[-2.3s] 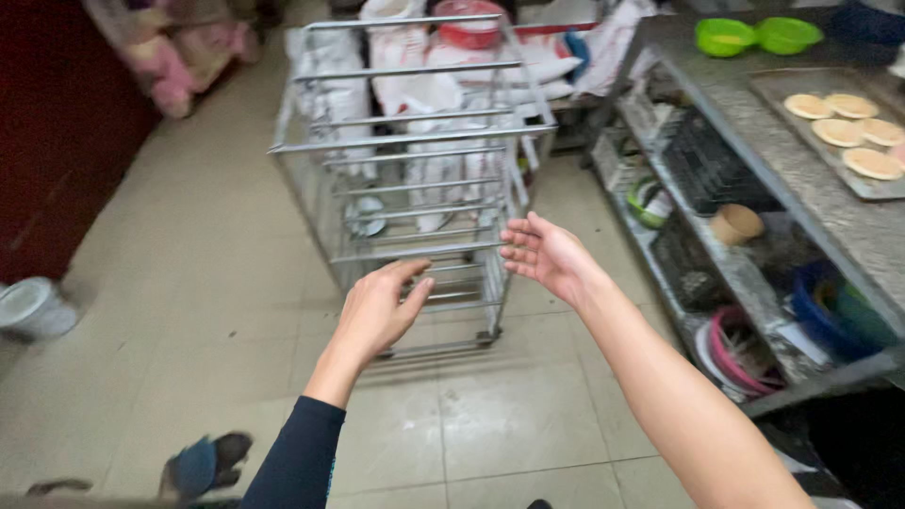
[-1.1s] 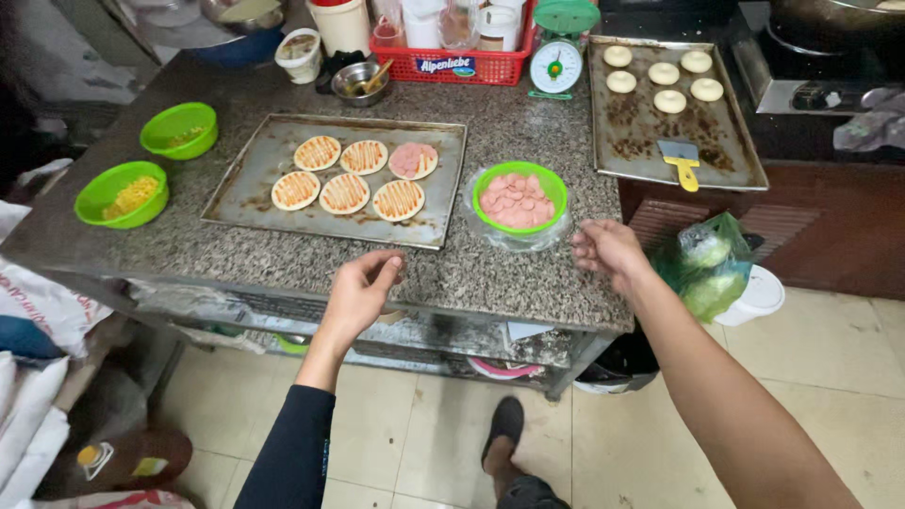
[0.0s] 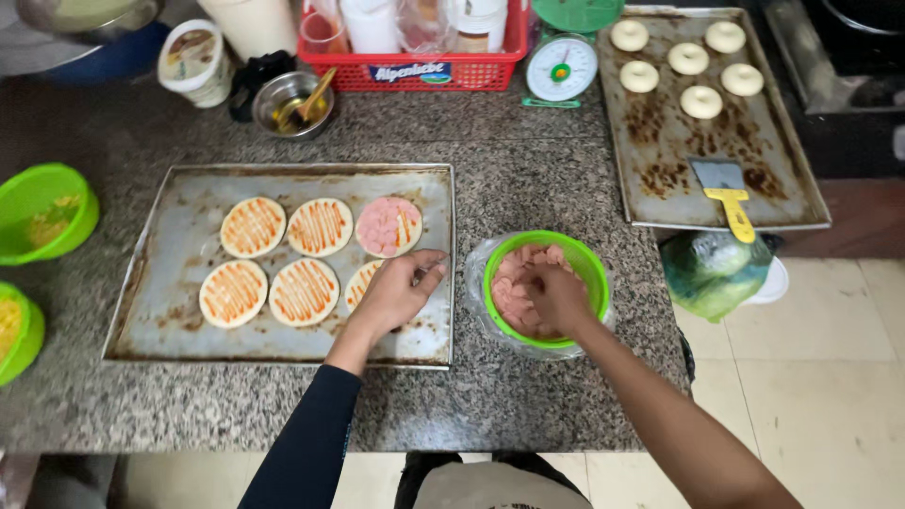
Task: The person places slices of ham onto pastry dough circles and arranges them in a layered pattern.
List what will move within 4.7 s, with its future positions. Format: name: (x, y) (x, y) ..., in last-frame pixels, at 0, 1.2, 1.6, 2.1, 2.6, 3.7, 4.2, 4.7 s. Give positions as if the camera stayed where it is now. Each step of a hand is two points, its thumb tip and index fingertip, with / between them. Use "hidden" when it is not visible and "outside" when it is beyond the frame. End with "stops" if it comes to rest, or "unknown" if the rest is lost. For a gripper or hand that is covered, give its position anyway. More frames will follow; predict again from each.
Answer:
small bunch of pink ham slices: (533, 283) (435, 241) (401, 252) (438, 232) (435, 233) (445, 241) (436, 244) (426, 235)
left hand: (443, 269)/(443, 256) (391, 234)/(399, 238) (389, 248)/(388, 257) (395, 216)/(397, 215) (401, 216)/(397, 212) (381, 223)/(383, 223) (398, 228)/(393, 229) (393, 216)/(392, 212)
right hand: (533, 291)/(529, 287) (445, 226)/(438, 238) (402, 254)/(402, 262) (437, 230)/(442, 227) (436, 227)/(438, 226) (441, 240)/(435, 224) (435, 231)/(433, 239) (435, 220)/(421, 229)

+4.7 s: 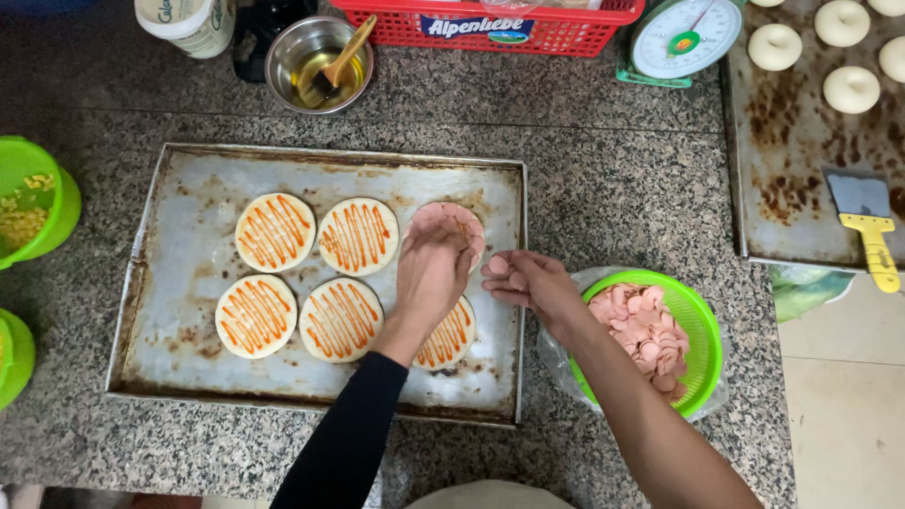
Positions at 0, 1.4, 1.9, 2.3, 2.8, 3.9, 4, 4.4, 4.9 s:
small bunch of pink ham slices: (501, 267) (495, 268) (444, 235) (450, 243) stops
few pink ham slices: hidden hidden hidden hidden hidden (637, 311) (637, 311) (632, 315) (572, 274)
left hand: (471, 251)/(467, 244) (455, 256)/(444, 255) (442, 244)/(437, 249) (454, 229)/(449, 233) (455, 227)/(447, 223) (567, 305)/(551, 309) (570, 304)/(556, 308) (586, 319)/(578, 315) (576, 287)/(575, 274)
right hand: (515, 253)/(495, 258) (496, 267)/(495, 263) (497, 262)/(488, 252) (505, 255)/(492, 256) (512, 251)/(500, 252) (626, 339)/(624, 314) (628, 343)/(628, 311) (633, 334)/(632, 317) (590, 276)/(575, 272)

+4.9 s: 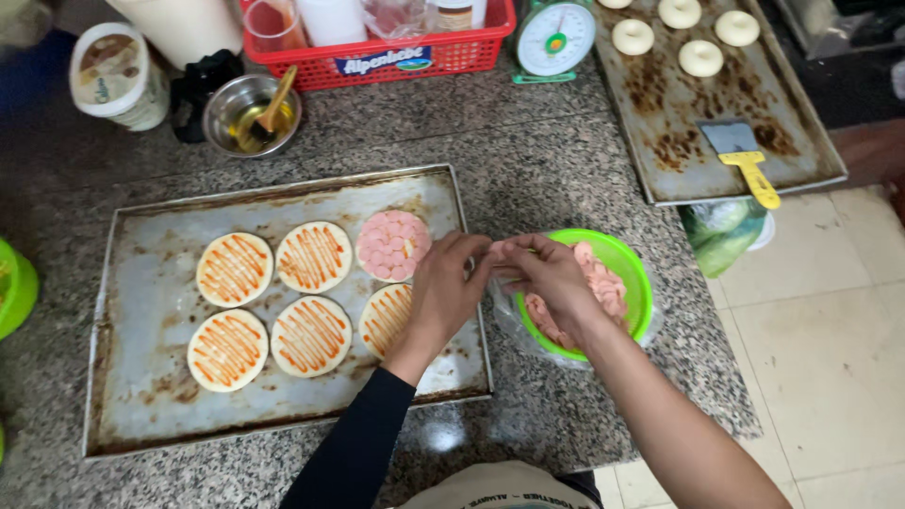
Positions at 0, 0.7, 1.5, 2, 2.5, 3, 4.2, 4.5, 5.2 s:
few pink ham slices: (498, 250) (431, 251) (436, 254) (427, 248) (364, 244) (383, 251) stops
left hand: (493, 254)/(490, 243) (418, 259)/(416, 254) (394, 240)/(390, 238) (395, 234)/(392, 242) (367, 245)/(366, 241) (392, 246)/(385, 248) (518, 304)/(518, 287) (517, 329)/(513, 316) (529, 335)/(525, 314)
right hand: (511, 248)/(500, 248) (444, 246)/(433, 235) (439, 251)/(438, 247) (436, 247)/(432, 247) (431, 256)/(421, 254) (420, 273)/(410, 260) (615, 273)/(613, 259) (579, 310)/(569, 281) (596, 337)/(599, 314)

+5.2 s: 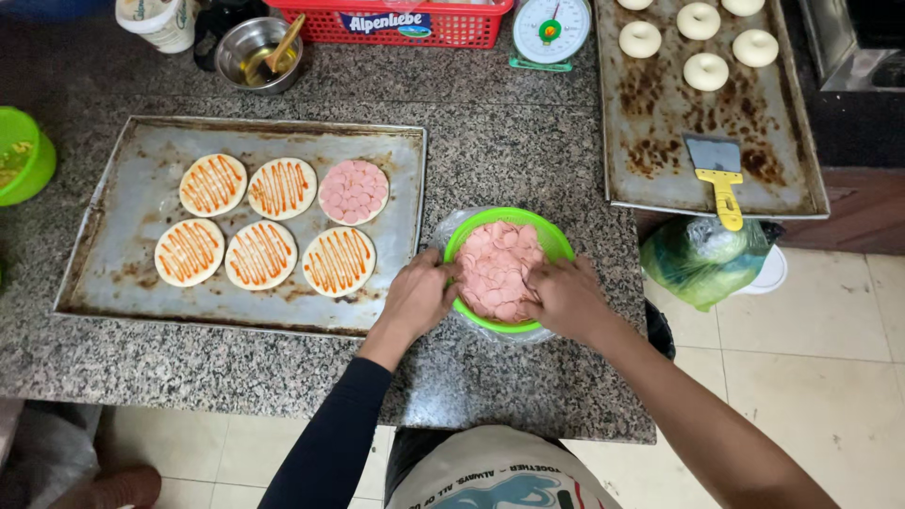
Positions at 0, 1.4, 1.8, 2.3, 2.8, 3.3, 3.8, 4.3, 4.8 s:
handful of pink ham slices: (532, 287) (401, 259) (362, 255) (360, 243) (397, 237) (398, 237) (389, 240) (358, 240) (389, 250)
left hand: (456, 288)/(459, 269) (377, 262)/(370, 253) (342, 256)/(344, 236) (340, 253)/(341, 244) (322, 224)/(322, 227) (345, 219)/(336, 223) (340, 218)/(333, 219) (335, 229)/(337, 222) (317, 224)/(316, 225)
right hand: (526, 309)/(534, 288) (395, 232)/(378, 241) (371, 236)/(361, 234) (379, 232)/(369, 230) (388, 226)/(391, 217) (391, 228)/(392, 236) (392, 228)/(383, 231) (374, 235)/(368, 236) (386, 233)/(384, 240)

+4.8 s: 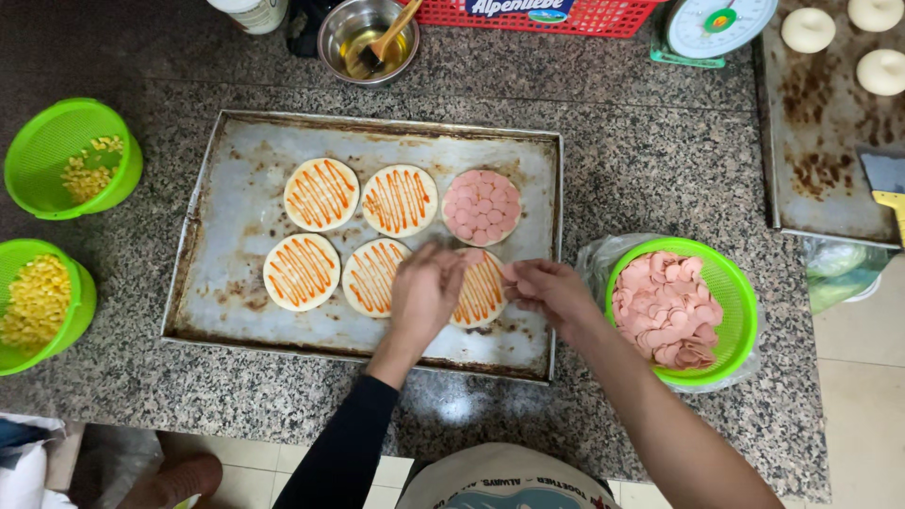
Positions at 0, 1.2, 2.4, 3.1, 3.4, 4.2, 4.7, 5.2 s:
handful of pink ham slices: (519, 283) (500, 275) (515, 276) (504, 290) (501, 292) (515, 275) (508, 289) (530, 300)
left hand: (461, 264)/(457, 263) (484, 267)/(478, 259) (469, 284)/(457, 285) (482, 295)/(486, 283) (482, 294)/(486, 277) (475, 306)/(471, 306) (465, 302)/(456, 306) (501, 289)/(497, 280)
right hand: (519, 264)/(511, 270) (510, 273)/(500, 267) (511, 276)/(503, 270) (507, 266)/(492, 260) (500, 271)/(488, 263) (512, 274)/(510, 258) (502, 279)/(498, 278) (523, 282)/(516, 278)

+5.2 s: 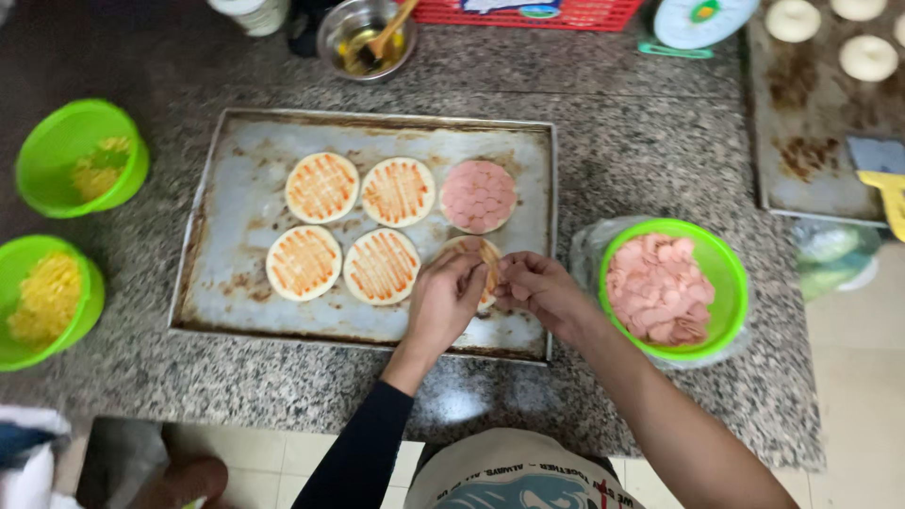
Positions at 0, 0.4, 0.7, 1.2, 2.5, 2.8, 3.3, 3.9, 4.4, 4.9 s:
handful of pink ham slices: (515, 284) (646, 290) hidden hidden hidden hidden hidden hidden hidden hidden
handful of pink ham slices: hidden hidden hidden (620, 303) (460, 301) (481, 300) (484, 306) (473, 305) (477, 265) (466, 268)
left hand: (484, 270)/(480, 263) (555, 287)/(552, 282) (586, 285)/(588, 275) (599, 320)/(601, 292) (449, 301)/(444, 298) (442, 305)/(434, 308) (452, 303)/(445, 307) (455, 306)/(440, 312) (433, 272)/(428, 271) (453, 256)/(452, 241)
right hand: (507, 267)/(502, 264) (647, 270)/(633, 255) (671, 287)/(662, 277) (602, 305)/(607, 294) (458, 304)/(461, 302) (477, 299)/(481, 297) (476, 305)/(487, 305) (460, 306)/(483, 307) (487, 239)/(463, 241) (468, 257)/(449, 231)

